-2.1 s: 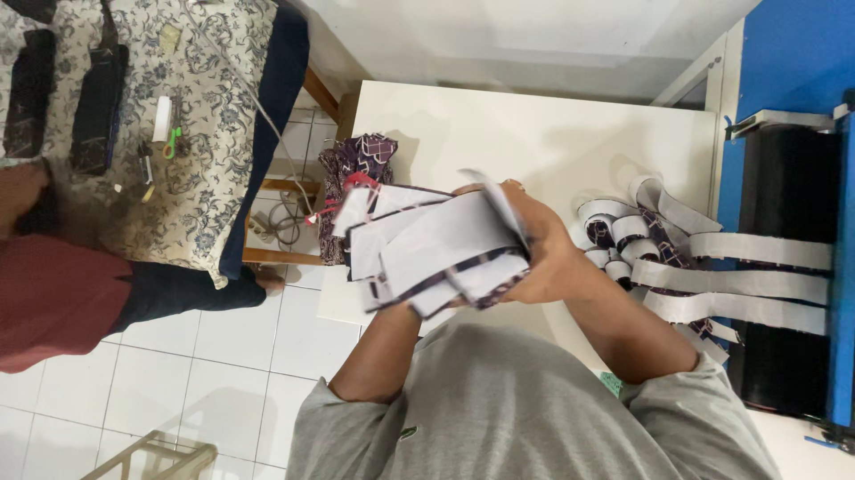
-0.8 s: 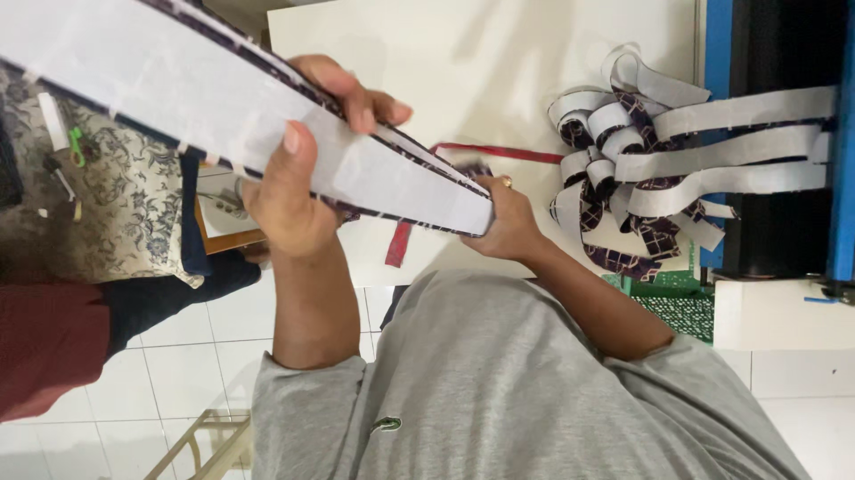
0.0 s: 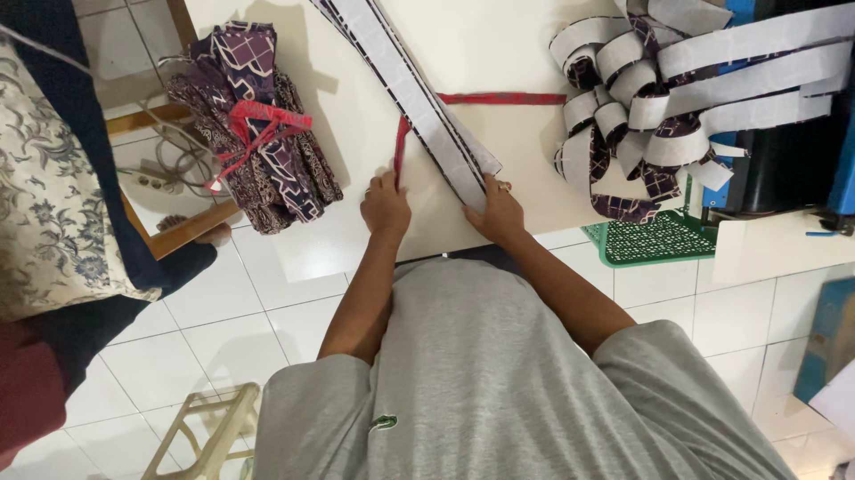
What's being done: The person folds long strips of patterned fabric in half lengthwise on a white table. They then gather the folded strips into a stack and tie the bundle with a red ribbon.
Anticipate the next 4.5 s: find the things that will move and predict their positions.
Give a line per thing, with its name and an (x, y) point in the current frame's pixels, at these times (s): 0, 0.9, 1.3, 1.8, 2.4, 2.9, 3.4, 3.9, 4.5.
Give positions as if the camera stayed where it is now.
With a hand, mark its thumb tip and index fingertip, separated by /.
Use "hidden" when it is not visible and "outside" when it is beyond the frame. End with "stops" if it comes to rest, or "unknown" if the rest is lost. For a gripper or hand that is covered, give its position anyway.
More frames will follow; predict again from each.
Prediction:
stack of white-backed fabric strips: (407, 91) (409, 102) (401, 119) (373, 77) (334, 89) stops
bunch of purple patterned strips with white backing: (641, 100) (641, 100) (641, 100) (641, 100) (641, 100) (472, 151) (376, 171) (445, 221) hidden
left hand: (407, 190)/(390, 168) (457, 224)/(445, 185) (323, 67)/(386, 40) outside (423, 140)/(384, 94) (436, 140)/(463, 127) (307, 143)/(352, 118) (449, 248)/(462, 211) (218, 309)/(292, 293)
right hand: (463, 211)/(489, 173) (452, 139)/(450, 120) (463, 210)/(465, 162) (449, 196)/(461, 161) (525, 166)/(560, 151) (472, 205)/(461, 182) (462, 226)/(463, 186) (430, 185)/(425, 170) (435, 134)/(449, 103)

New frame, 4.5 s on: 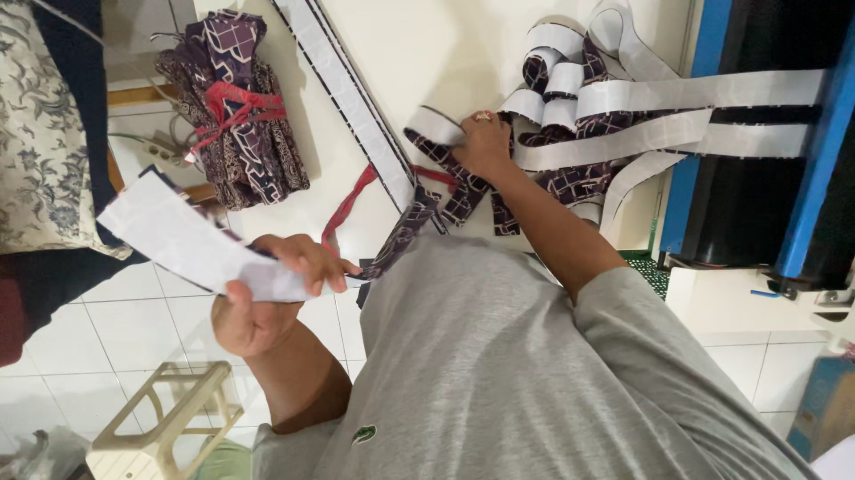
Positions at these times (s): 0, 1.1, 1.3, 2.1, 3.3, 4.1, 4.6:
bunch of purple patterned strips with white backing: (254, 267) (163, 275) (161, 313) (316, 228) (183, 267) (363, 212) (367, 213)
left hand: (246, 279)/(310, 268) (70, 350)/(109, 290) (155, 342)/(194, 297) (297, 239)/(313, 197) (88, 343)/(139, 288) (339, 224)/(383, 159) (400, 196)/(367, 173)
right hand: (447, 148)/(461, 121) (467, 137)/(470, 109) (492, 111)/(493, 94) (430, 272)/(390, 208) (459, 239)/(475, 203) (457, 248)/(442, 231) (456, 223)/(446, 206)

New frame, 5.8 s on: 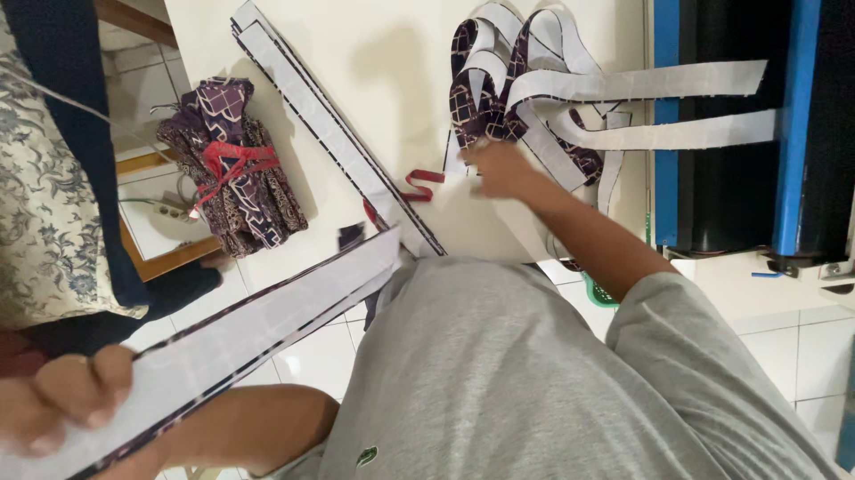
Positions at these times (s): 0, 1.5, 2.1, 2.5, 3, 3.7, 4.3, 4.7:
bunch of purple patterned strips with white backing: (214, 353) (343, 264) (369, 234) (379, 250) (342, 265) (413, 245) (359, 259) (254, 339)
left hand: outside/(28, 438) (306, 271)/(333, 239) (357, 251)/(377, 200) (347, 240)/(373, 221) (285, 275)/(329, 224) (411, 244)/(452, 209) (369, 282)/(405, 231) (52, 451)/(86, 433)
right hand: (478, 190)/(459, 146) (553, 174)/(587, 183) (441, 277)/(436, 268) (447, 261)/(444, 259) (592, 158)/(629, 155) (477, 269)/(476, 223) (438, 232)/(441, 167) (523, 135)/(510, 123)

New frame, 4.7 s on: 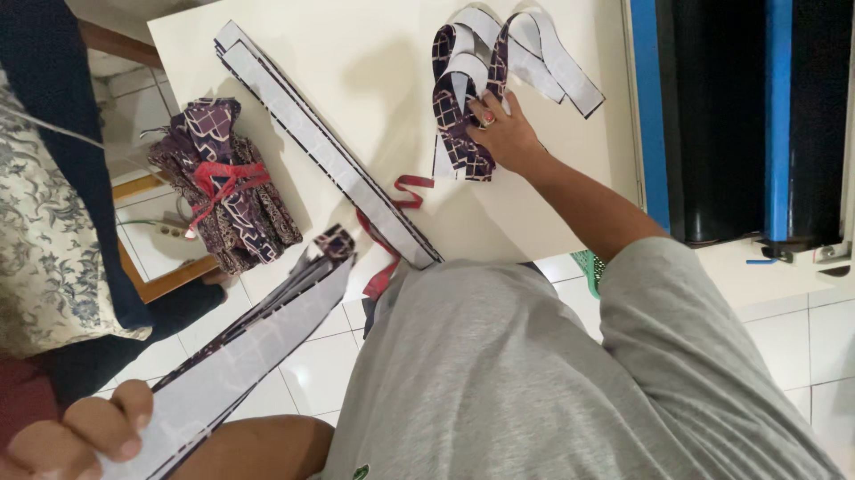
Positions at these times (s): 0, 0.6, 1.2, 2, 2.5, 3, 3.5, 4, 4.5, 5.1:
bunch of purple patterned strips with white backing: (220, 373) (230, 330) (317, 265) (242, 345) (305, 265) (359, 226) (328, 234) (331, 245) (263, 292) (201, 399)
single purple patterned strip with white backing: hidden hidden hidden hidden (472, 57) (472, 57) (472, 57) (472, 57) (472, 57) (504, 35)
left hand: outside (187, 360)/(218, 309) (273, 288)/(313, 228) (170, 370)/(210, 334) (314, 261)/(334, 241) (364, 228)/(403, 217) (328, 268)/(319, 179) (344, 231)/(315, 195) (180, 329)/(189, 303) (189, 417)/(214, 386)
right hand: (489, 142)/(475, 132) (508, 138)/(503, 131) (436, 172)/(451, 172) (478, 84)/(467, 67) (446, 133)/(444, 127) (431, 182)/(410, 175) (423, 212)/(412, 203) (464, 151)/(462, 151) (422, 234)/(381, 198) (504, 63)/(518, 9)

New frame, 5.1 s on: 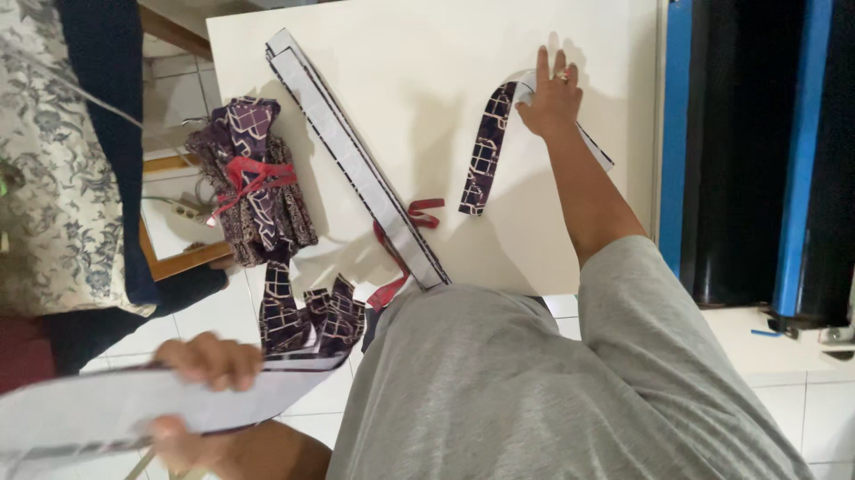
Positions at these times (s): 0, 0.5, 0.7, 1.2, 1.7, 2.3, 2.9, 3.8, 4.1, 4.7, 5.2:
bunch of purple patterned strips with white backing: (187, 400) (301, 292) (260, 320) (219, 363) (376, 231) (390, 277) (301, 209) (288, 210) (278, 217) (375, 175) (346, 39)
single purple patterned strip with white backing: (524, 83) (436, 111) (368, 225) (296, 277) hidden hidden hidden hidden hidden hidden hidden
left hand: (172, 417)/(202, 388) (369, 267)/(382, 253) (325, 267)/(372, 213) (317, 276)/(301, 239) unknown
right hand: (520, 108)/(539, 61) (417, 106)/(432, 106) (422, 230)/(416, 233) (425, 277)/(423, 247) (454, 257)/(459, 172) (464, 243)/(457, 214) (460, 227)/(457, 207) (450, 253)/(453, 214) (424, 265)/(424, 229) (435, 247)/(432, 216) (423, 210)/(426, 164)

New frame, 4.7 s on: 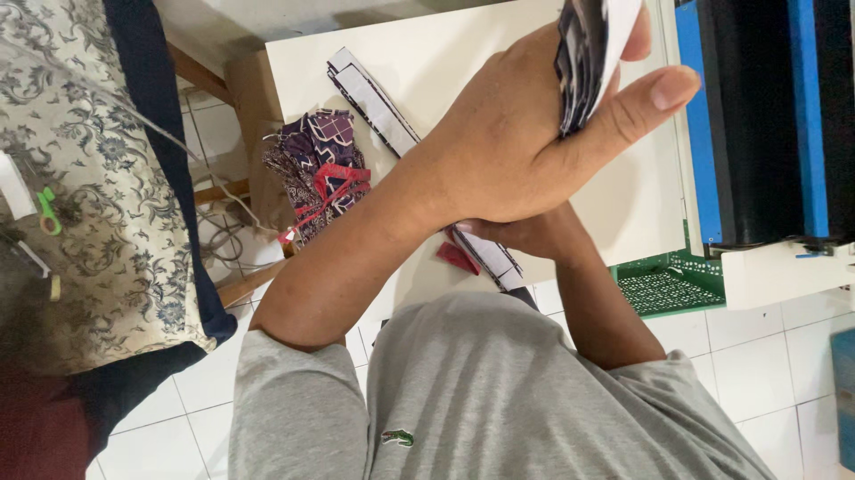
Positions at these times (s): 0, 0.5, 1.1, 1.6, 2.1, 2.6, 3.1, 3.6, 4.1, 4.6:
bunch of purple patterned strips with white backing: (585, 80) outside (415, 79) (421, 90) stops
red ribbon: (457, 256) (457, 256) (457, 256) (472, 141) (456, 113) (439, 73) (435, 118) (441, 119) (435, 96) (432, 92)
left hand: (678, 92)/(627, 87) outside (331, 18)/(322, 28) (453, 230)/(430, 201) (392, 181)/(393, 184) (321, 107)/(324, 113) (429, 127)/(418, 138) (419, 139)/(428, 150) (440, 151)/(428, 153) (425, 134)/(429, 144)
right hand: (476, 222)/(472, 189) (459, 185)/(461, 136) (467, 223)/(482, 170) (490, 171)/(479, 151) (473, 97)/(478, 96) (484, 66)/(482, 70) (433, 178)/(429, 179) (472, 172)/(451, 157) (428, 150)/(443, 153) (437, 135)/(442, 144)

